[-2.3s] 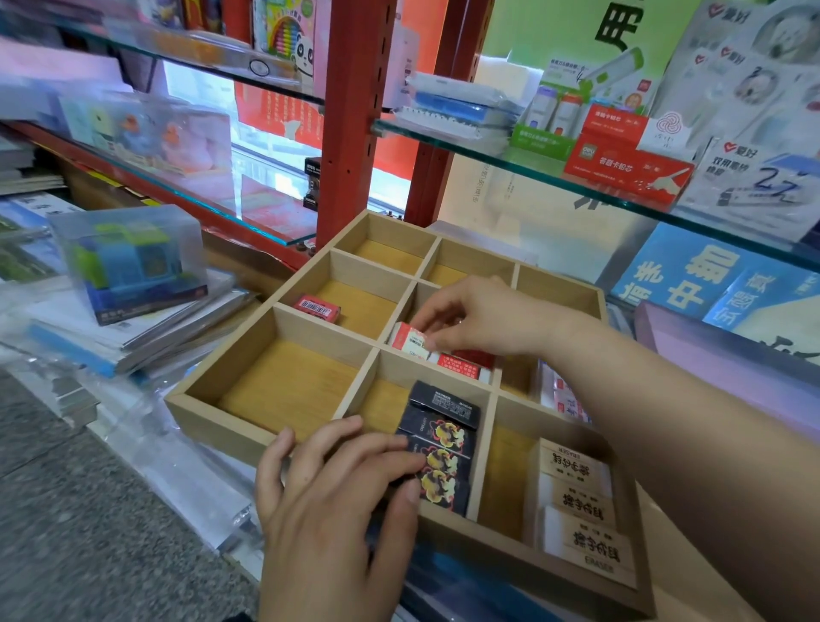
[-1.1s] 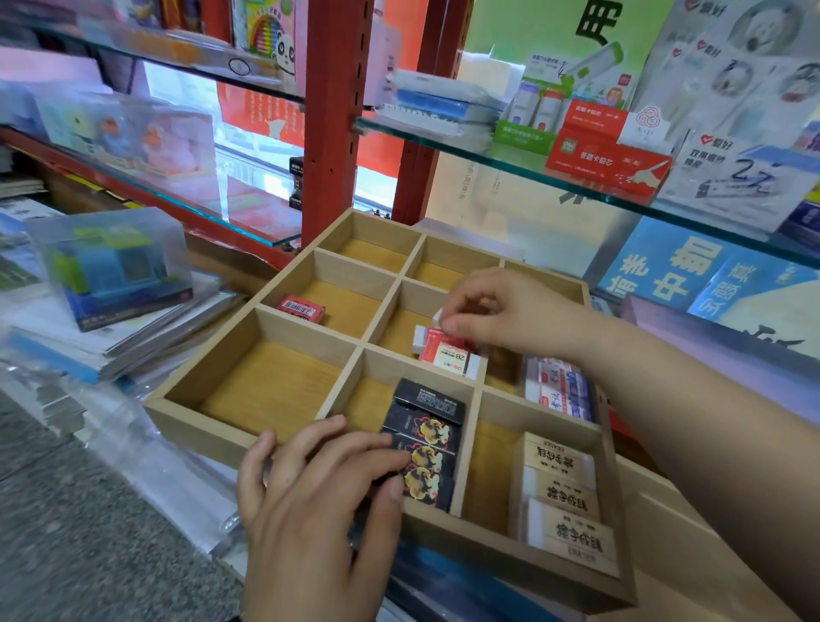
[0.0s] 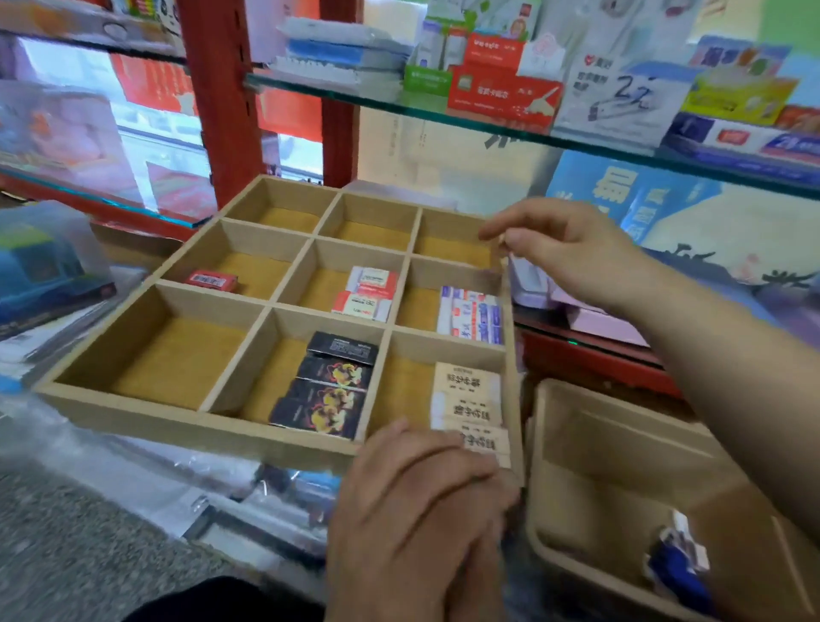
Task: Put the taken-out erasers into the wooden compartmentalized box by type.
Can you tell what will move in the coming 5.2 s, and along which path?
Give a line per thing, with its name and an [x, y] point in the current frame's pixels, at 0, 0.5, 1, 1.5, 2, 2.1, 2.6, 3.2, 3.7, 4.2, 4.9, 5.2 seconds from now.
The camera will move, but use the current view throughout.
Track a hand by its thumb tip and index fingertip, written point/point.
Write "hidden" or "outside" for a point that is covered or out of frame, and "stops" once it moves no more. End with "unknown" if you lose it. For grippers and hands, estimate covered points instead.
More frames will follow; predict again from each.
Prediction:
small red eraser: hidden hidden hidden hidden hidden hidden [505, 546] [523, 544] [581, 522] [693, 372] [212, 213] [195, 258]
red and white eraser: hidden hidden hidden hidden hidden hidden hidden hidden [576, 552] [666, 405] [233, 259] [240, 259]
beige sleeved eraser: hidden hidden hidden hidden hidden hidden hidden hidden [610, 564] [715, 443] [254, 258] [255, 262]
left hand: [486, 463]/[523, 477] [634, 536]/[626, 520] [568, 507]/[564, 475] [553, 501]/[557, 462] [553, 502]/[560, 467] [556, 507]/[564, 470] [541, 522]/[537, 469] [537, 514]/[546, 457] [564, 528]/[564, 480] [680, 545]/[695, 527] [170, 339]/[196, 321] [168, 340]/[193, 321]
right hand: [499, 232]/[469, 222] [620, 457]/[604, 455] [594, 559]/[594, 578] [538, 568]/[527, 525] [514, 558]/[496, 528] [516, 561]/[500, 533] [501, 563]/[492, 542] [520, 563]/[507, 532] [569, 534]/[573, 524] [657, 387]/[662, 376] [190, 244]/[189, 217] [194, 274]/[176, 243]

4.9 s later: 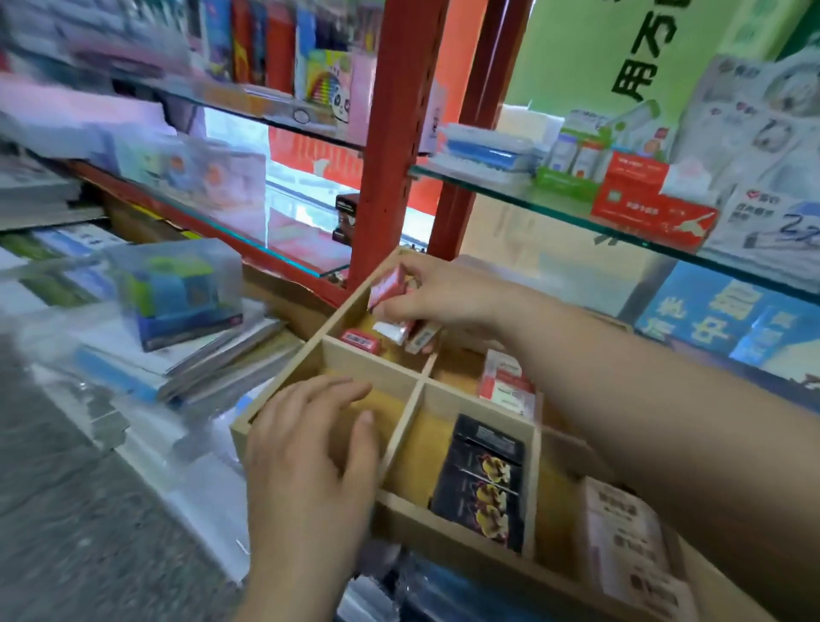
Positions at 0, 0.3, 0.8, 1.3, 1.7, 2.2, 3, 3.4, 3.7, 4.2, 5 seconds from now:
small red eraser: [387, 287] [359, 322] [354, 337] [354, 337] [354, 337] [354, 337] [354, 337] [354, 337] [354, 337] [354, 337] [341, 333]
red and white eraser: [393, 330] [394, 329] [415, 295] [512, 362] [506, 355] [498, 359] [498, 359] [498, 359] [511, 367] stops
beige sleeved eraser: [423, 336] [420, 338] [440, 301] [476, 312] [505, 320] [540, 331] [622, 532] stops
left hand: [365, 408]/[370, 388] [356, 406]/[367, 387] [361, 416]/[371, 398] [389, 430]/[397, 421] [390, 430]/[397, 422] [390, 430]/[397, 424] [473, 467]/[472, 459] [458, 463]/[459, 454] [457, 464]/[462, 453] [458, 468]/[464, 459] [424, 451]/[434, 424]
right hand: [366, 312]/[366, 287] [358, 338]/[345, 306] [390, 285]/[398, 279] [485, 352]/[501, 348] [495, 353]/[493, 334] [535, 339]/[535, 330] [589, 500]/[574, 500] [507, 342]/[459, 336] [499, 365]/[490, 356] [490, 368]/[499, 364] [339, 337]/[335, 317]

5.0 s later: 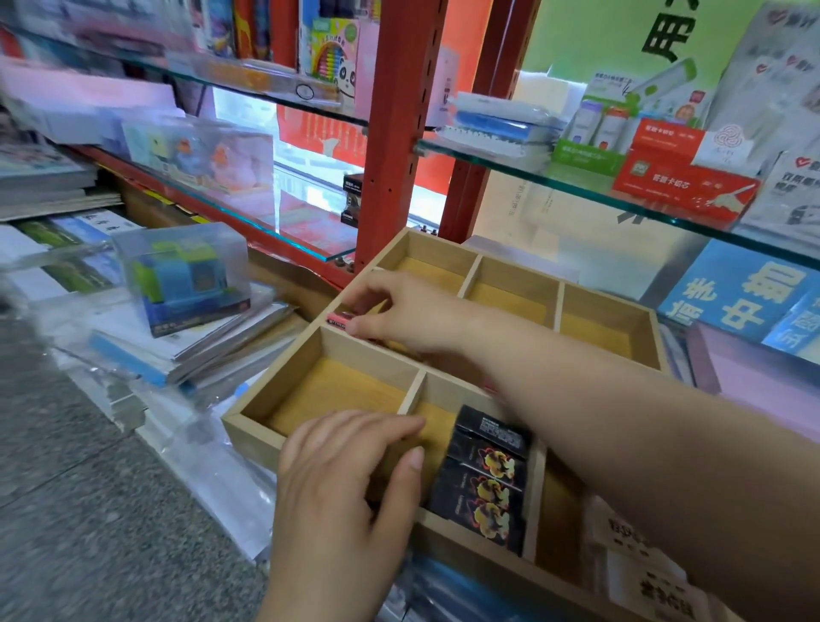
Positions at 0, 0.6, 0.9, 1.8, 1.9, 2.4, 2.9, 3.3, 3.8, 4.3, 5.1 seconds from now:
small red eraser: [341, 319] [361, 324] stops
left hand: [421, 447]/[432, 419] [423, 448]/[432, 429] [485, 472]/[489, 450] outside outside outside outside outside outside outside outside
right hand: [339, 324]/[336, 302] [424, 290]/[406, 284] [499, 329]/[474, 323] outside outside outside outside outside outside outside outside

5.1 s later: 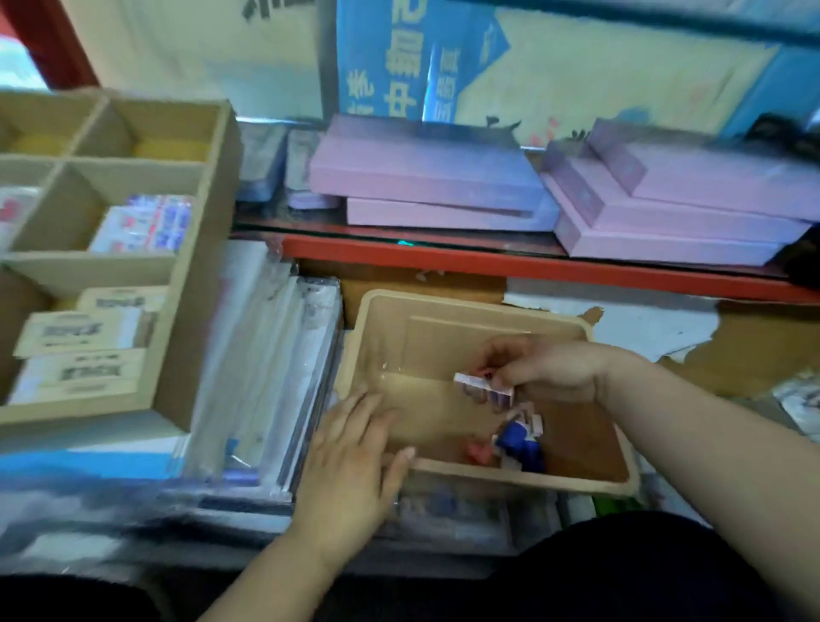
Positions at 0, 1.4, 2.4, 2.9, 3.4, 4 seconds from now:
blue and white eraser: [483, 385] [157, 191] hidden hidden [154, 194] [154, 194]
small red eraser: [484, 373] [125, 154] outside outside outside hidden
left hand: [411, 426]/[398, 411] outside outside outside outside [426, 411]/[429, 417]
right hand: [488, 389]/[475, 375] [134, 192]/[97, 168] outside outside outside [538, 341]/[519, 342]

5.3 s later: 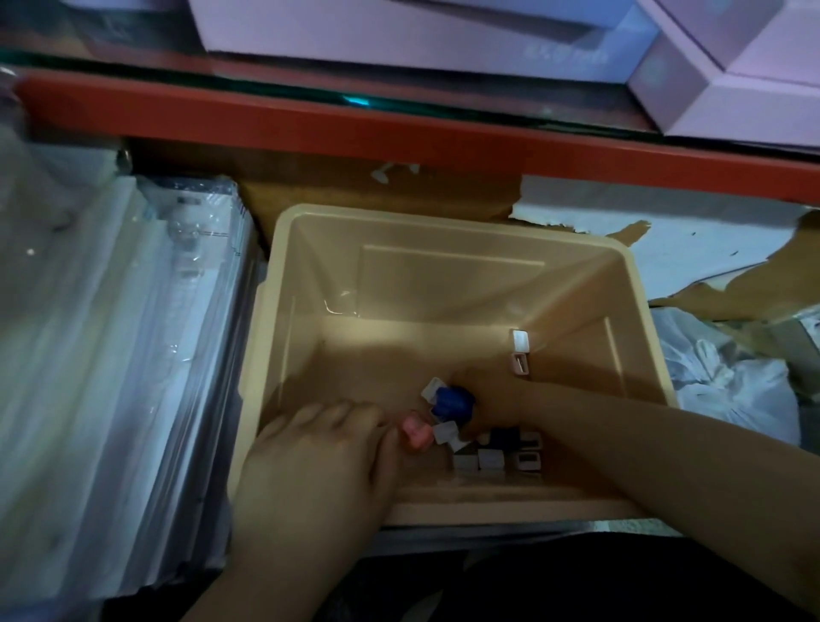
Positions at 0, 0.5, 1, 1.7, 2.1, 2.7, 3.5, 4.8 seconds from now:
blue pencil-shaped eraser: [452, 403] [452, 403] [462, 405] [481, 394] [491, 388] [716, 213] hidden hidden
blue pencil-shaped eraser: [501, 439] [501, 439] [501, 439] [516, 433] [532, 439] [662, 479] hidden outside
left hand: [389, 435]/[376, 452] [434, 408]/[423, 357] [468, 435]/[477, 365] [507, 442]/[525, 406] [500, 404]/[513, 368] [747, 265]/[790, 213] unknown
right hand: [456, 431]/[452, 401] [483, 365]/[466, 344] [592, 299]/[590, 244] [590, 295]/[573, 252] [591, 289]/[578, 240] [619, 348]/[584, 292] unknown

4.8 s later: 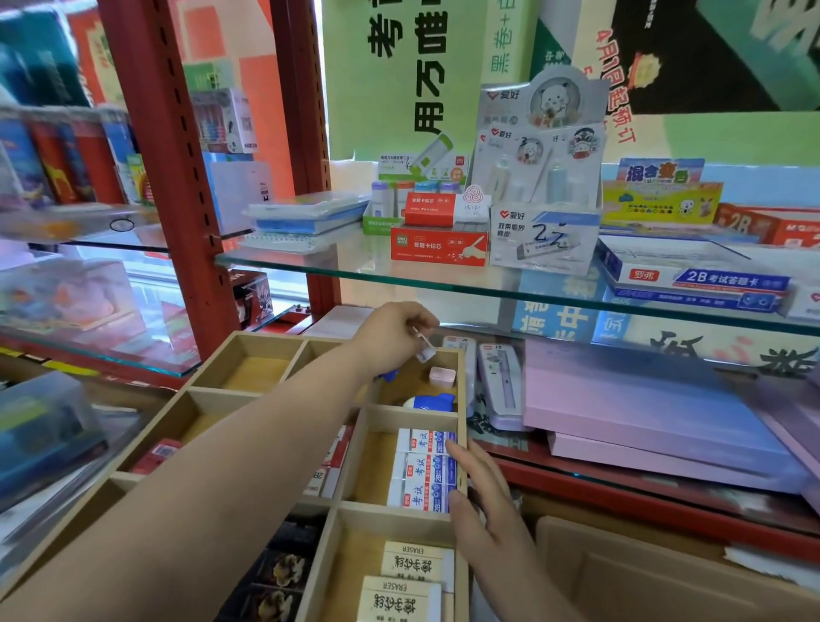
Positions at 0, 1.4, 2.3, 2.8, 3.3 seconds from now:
small pink block eraser: [442, 377] [447, 375] [336, 384] [327, 381] [405, 434]
small white block eraser: [424, 350] [312, 390] hidden hidden hidden
left hand: [414, 336]/[434, 322] [453, 376]/[454, 361] [348, 383]/[350, 375] [337, 371]/[338, 367] [752, 576]/[706, 536]
right hand: [439, 480]/[442, 442] [442, 480]/[446, 441] [442, 477]/[437, 444] [440, 485]/[436, 444] outside

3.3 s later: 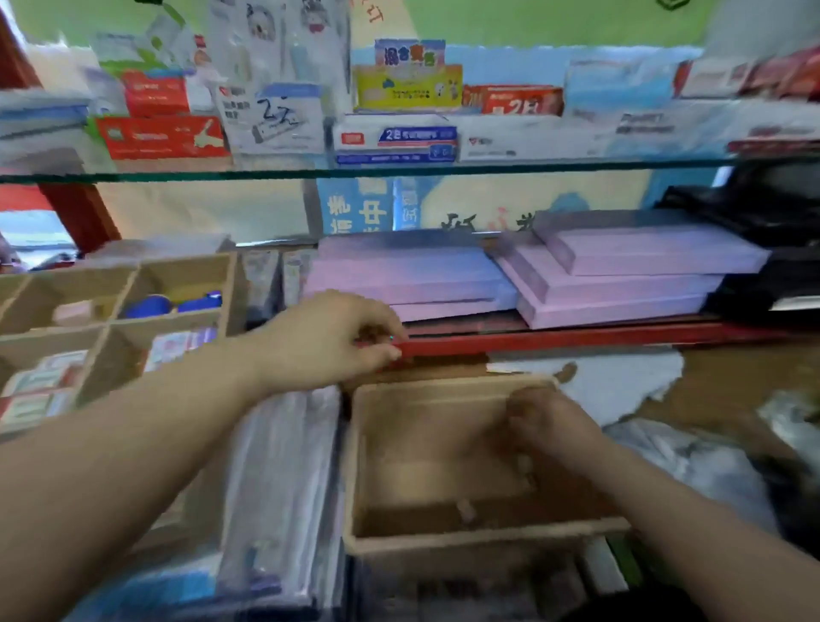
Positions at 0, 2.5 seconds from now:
left hand: [417, 351]/[411, 341] [511, 533]/[512, 518]
right hand: [509, 413]/[500, 402] [574, 447]/[567, 406]

